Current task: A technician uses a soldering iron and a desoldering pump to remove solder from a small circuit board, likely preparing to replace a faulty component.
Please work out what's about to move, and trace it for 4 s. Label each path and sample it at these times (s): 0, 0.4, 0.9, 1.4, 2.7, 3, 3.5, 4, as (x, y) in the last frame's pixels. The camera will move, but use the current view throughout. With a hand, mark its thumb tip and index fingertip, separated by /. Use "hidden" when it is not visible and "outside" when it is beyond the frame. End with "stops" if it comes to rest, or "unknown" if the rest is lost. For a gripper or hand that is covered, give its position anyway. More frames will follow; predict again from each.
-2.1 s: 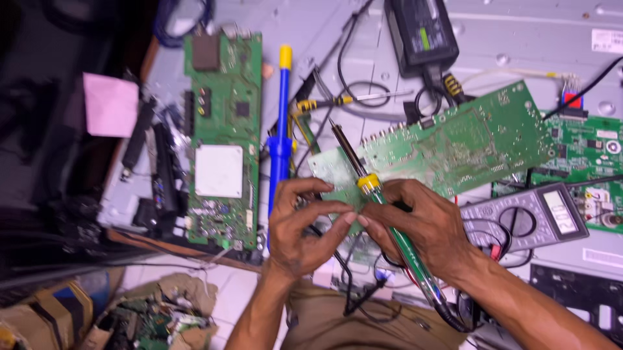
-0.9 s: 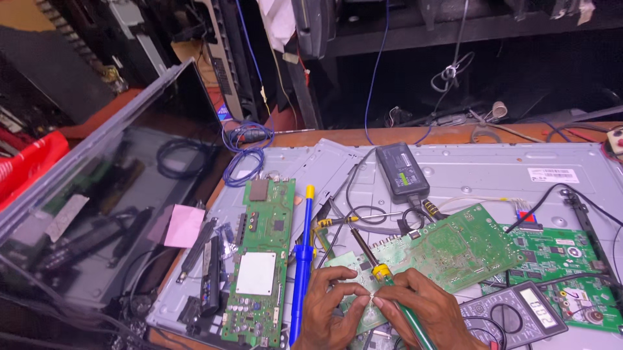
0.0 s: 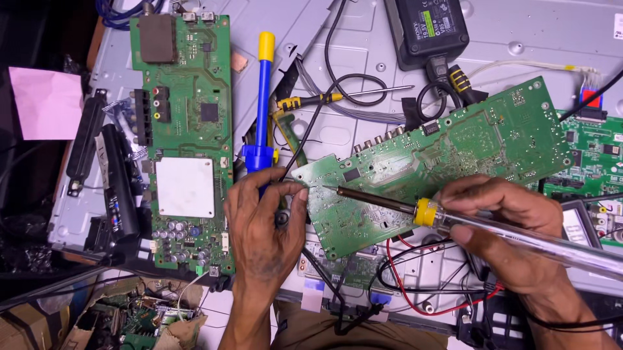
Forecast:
soldering iron with yellow collar: (467, 226) (457, 222) (451, 223) stops
right hand: (455, 234)/(454, 213) (445, 232)/(441, 211) (438, 231)/(434, 212) stops

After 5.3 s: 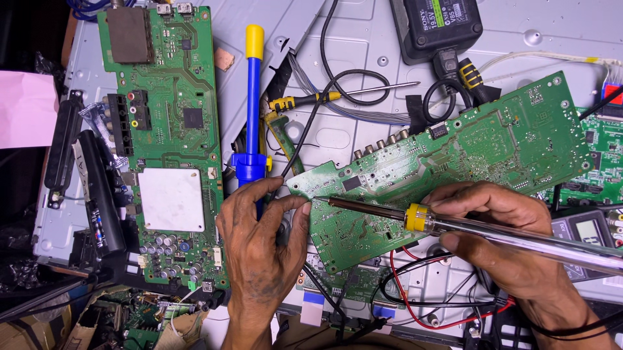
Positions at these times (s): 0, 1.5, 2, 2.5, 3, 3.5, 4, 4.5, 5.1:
blue and yellow desoldering pump: (250, 167) (250, 167) (250, 179) (246, 199) (232, 182) (226, 206) (240, 202) (245, 207) (240, 203)
left hand: (305, 212)/(303, 205) (286, 230)/(289, 223) (261, 226)/(225, 184) (249, 251)/(196, 209) (224, 240)/(241, 191) (257, 233)/(237, 199) (267, 232)/(251, 206) (272, 229)/(263, 214) (273, 223)/(265, 205)
right hand: (441, 245)/(441, 216) (444, 237)/(444, 216) (442, 232)/(439, 215) (439, 232)/(440, 214) (440, 232)/(440, 213) (445, 228)/(443, 210) (441, 229)/(440, 212) (450, 233)/(436, 222) (458, 226)/(433, 223)

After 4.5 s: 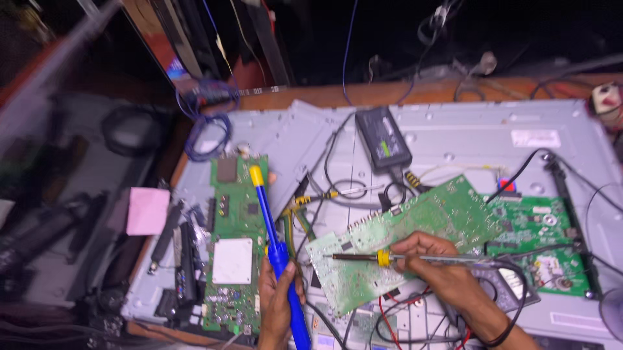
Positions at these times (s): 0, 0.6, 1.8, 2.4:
left hand: (293, 269)/(289, 262) (294, 264)/(289, 256) (295, 261)/(286, 253) (304, 263)/(284, 244)

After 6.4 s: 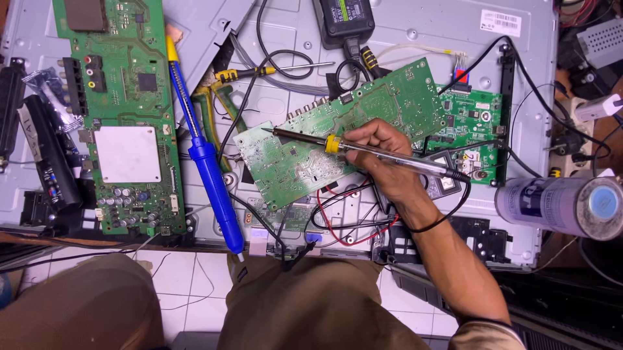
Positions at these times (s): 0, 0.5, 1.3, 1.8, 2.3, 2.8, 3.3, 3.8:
soldering iron with yellow collar: (358, 151) (357, 147) (357, 154) (378, 150) (374, 164) (331, 185) (347, 194) (367, 157)
blue and yellow desoldering pump: (201, 154) (201, 154) (201, 149) (212, 209) (280, 227) (279, 235) (295, 237) (229, 198)
white-framed magnifier glasses: hidden hidden (293, 227) outside hidden hidden hidden hidden
right hand: (348, 159)/(348, 139) (348, 156)/(349, 137) (346, 162)/(346, 146) (373, 157)/(375, 140) (376, 178)/(373, 155) (327, 202)/(325, 177) (345, 212)/(343, 183) (358, 160)/(354, 148)

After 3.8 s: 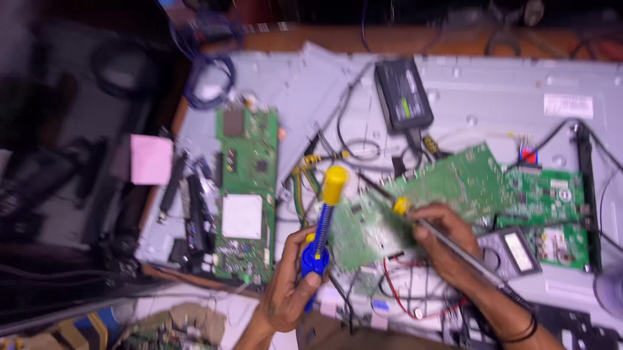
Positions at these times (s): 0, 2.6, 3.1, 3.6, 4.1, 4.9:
soldering iron with yellow collar: (428, 230) (401, 219) (402, 217) (402, 215) (402, 223) (422, 236)
blue and yellow desoldering pump: (315, 256) (228, 323) (164, 249) (146, 241) (141, 290) (251, 222)
white-framed magnifier glasses: hidden hidden (214, 191) (184, 191) (201, 191) (201, 191)
left hand: (315, 279)/(319, 235) (235, 318)/(207, 327) (182, 222)/(162, 240) (162, 225)/(150, 227) (156, 263)/(141, 262) (259, 237)/(241, 199)
right hand: (420, 233)/(417, 222) (414, 243)/(403, 212) (417, 244)/(405, 212) (418, 242)/(406, 210) (410, 248)/(405, 220) (419, 249)/(417, 235)

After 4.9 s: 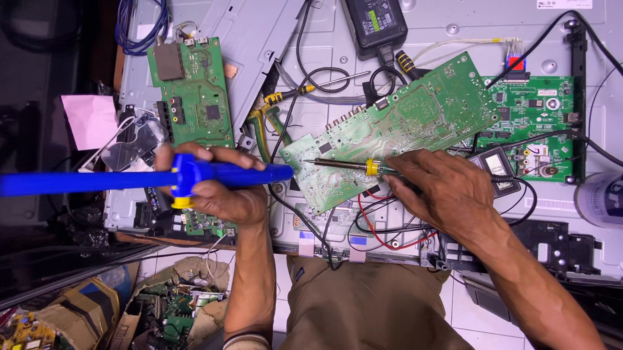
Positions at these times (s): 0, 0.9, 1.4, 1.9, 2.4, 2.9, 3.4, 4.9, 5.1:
soldering iron with yellow collar: (393, 170) (390, 171) (390, 171) (390, 172) (390, 171) (390, 171) (390, 170) (395, 169) (409, 164)
blue and yellow desoldering pump: (190, 178) (198, 182) (202, 190) (199, 192) (198, 191) (198, 191) (197, 180) (260, 176) (229, 196)
left hand: (197, 194)/(168, 152) (193, 230)/(174, 161) (198, 240)/(182, 171) (192, 247)/(194, 176) (195, 242)/(179, 174) (195, 242)/(176, 176) (193, 229)/(168, 162) (267, 212)/(245, 149) (238, 237)/(211, 170)
right hand: (391, 184)/(389, 170) (385, 181)/(382, 173) (386, 183)/(383, 175) (386, 182)/(384, 173) (386, 183)/(385, 176) (388, 182)/(385, 176) (388, 182)/(387, 177) (392, 184)/(390, 176) (404, 176)/(406, 170)

